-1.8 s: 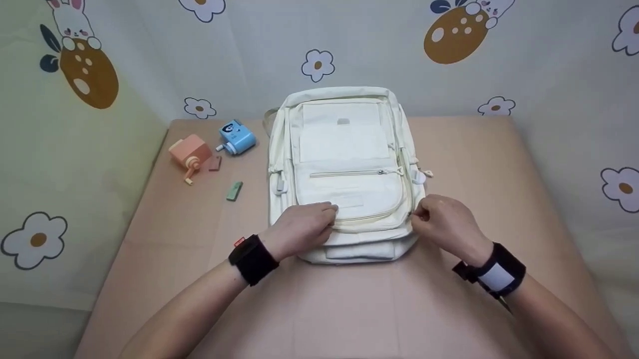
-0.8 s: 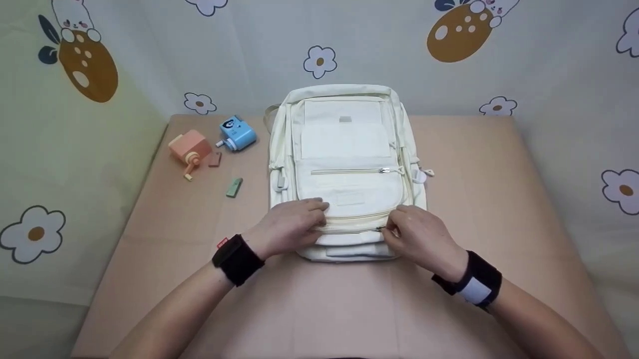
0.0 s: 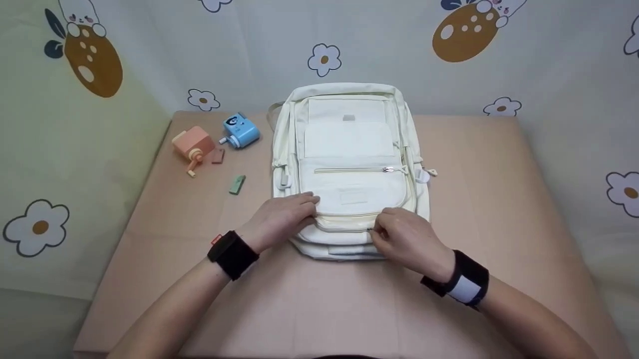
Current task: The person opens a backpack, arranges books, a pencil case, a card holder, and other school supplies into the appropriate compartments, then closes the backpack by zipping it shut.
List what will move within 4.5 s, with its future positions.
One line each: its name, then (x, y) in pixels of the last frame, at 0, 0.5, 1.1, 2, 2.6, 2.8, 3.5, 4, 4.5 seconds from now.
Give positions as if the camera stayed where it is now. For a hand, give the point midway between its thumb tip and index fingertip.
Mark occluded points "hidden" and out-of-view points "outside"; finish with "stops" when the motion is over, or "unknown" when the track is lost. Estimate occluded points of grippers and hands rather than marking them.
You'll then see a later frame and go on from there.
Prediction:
left hand: (310, 222) (310, 221) (311, 221) (319, 242) (307, 233) (296, 224) (293, 224) (292, 223) (284, 196)
right hand: (374, 238) (331, 237) (370, 229) (370, 232) (372, 233) (374, 233) (344, 231) stops

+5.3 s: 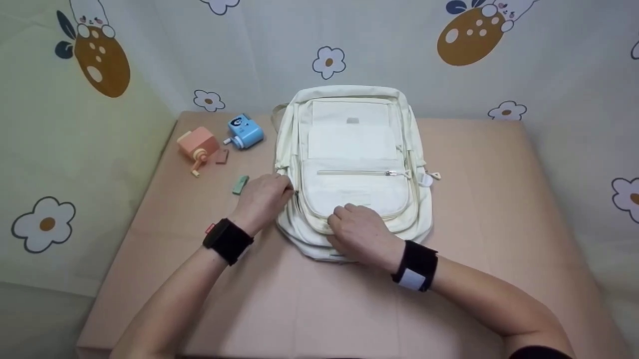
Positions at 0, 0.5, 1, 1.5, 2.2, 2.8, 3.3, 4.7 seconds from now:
left hand: (288, 194) (287, 195) (285, 169) (285, 158) (323, 199) (322, 157) (317, 123) (240, 136)
right hand: (331, 233) (316, 226) (317, 226) (320, 230) (379, 221) (401, 160) (395, 144) (393, 148)

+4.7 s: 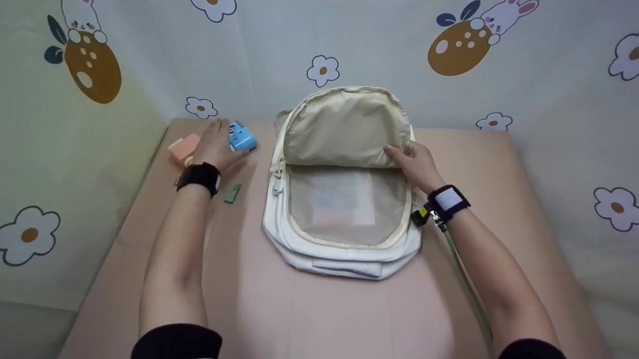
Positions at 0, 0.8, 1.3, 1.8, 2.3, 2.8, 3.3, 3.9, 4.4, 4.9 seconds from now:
blue crank pencil sharpener: (239, 138) (243, 137) (247, 136) (270, 145) (361, 190) (377, 187) (377, 176) (376, 174) (372, 179) (372, 179)
left hand: (233, 138) (237, 143) (242, 141) (264, 149) (356, 194) (374, 191) (372, 185) (368, 177) (353, 171) (261, 149)
right hand: (386, 153) (384, 152) (384, 153) (386, 154) (386, 152) (391, 147) (386, 140) (387, 142) stops

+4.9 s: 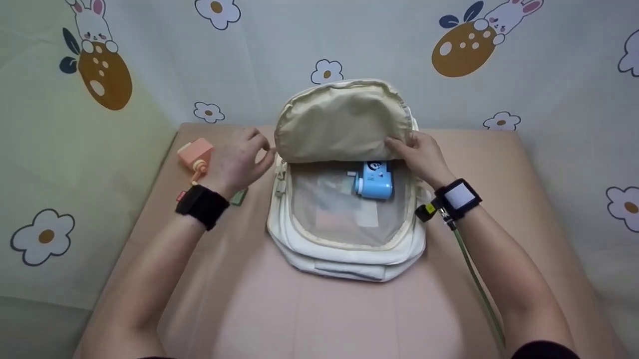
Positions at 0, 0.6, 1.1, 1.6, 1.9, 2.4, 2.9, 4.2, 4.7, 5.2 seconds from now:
pink crank pencil sharpener: (197, 156) (197, 156) (200, 154) (210, 147) (241, 165) (323, 193) (336, 185) (337, 185) hidden hidden
left hand: (266, 153) (198, 148) (192, 159) (209, 156) (235, 171) (313, 195) (328, 188) (320, 156) (335, 231) (329, 247)
right hand: (393, 149) (391, 149) (392, 150) (391, 150) (392, 150) (392, 150) (392, 149) (388, 153) (400, 179) (398, 200)

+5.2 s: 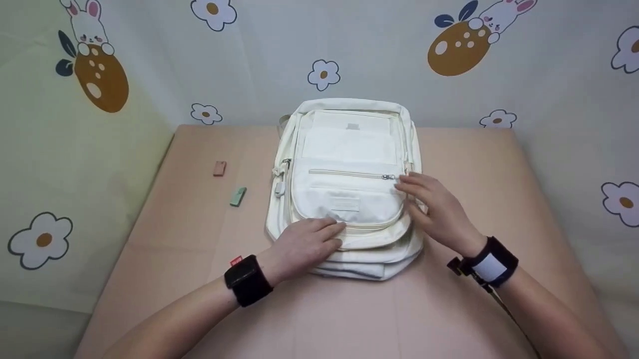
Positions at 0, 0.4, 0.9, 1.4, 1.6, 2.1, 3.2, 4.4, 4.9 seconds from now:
left hand: (329, 246) (329, 246) (317, 215) (282, 162) (285, 163) (281, 166) (278, 187) (280, 187) (280, 205)
right hand: (397, 198) (358, 231) (333, 233) (317, 218) (313, 214) (316, 217) (317, 217) (317, 236) (312, 242)

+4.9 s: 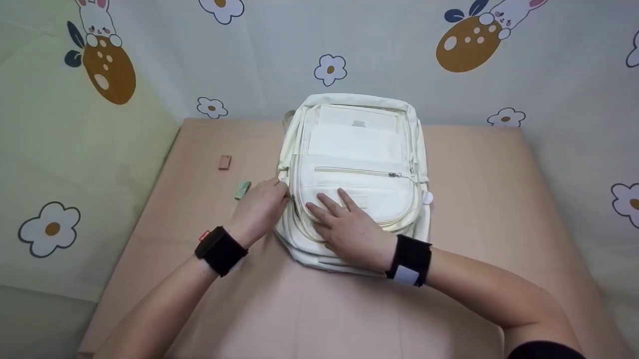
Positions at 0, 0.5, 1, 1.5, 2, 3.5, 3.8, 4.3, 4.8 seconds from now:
left hand: (284, 199) (283, 204) (283, 206) (282, 214) (291, 233) (297, 246) (311, 251) stops
right hand: (315, 238) (324, 240) (355, 244) (355, 244) (355, 244) (384, 252) (383, 252) (397, 239) (402, 238)

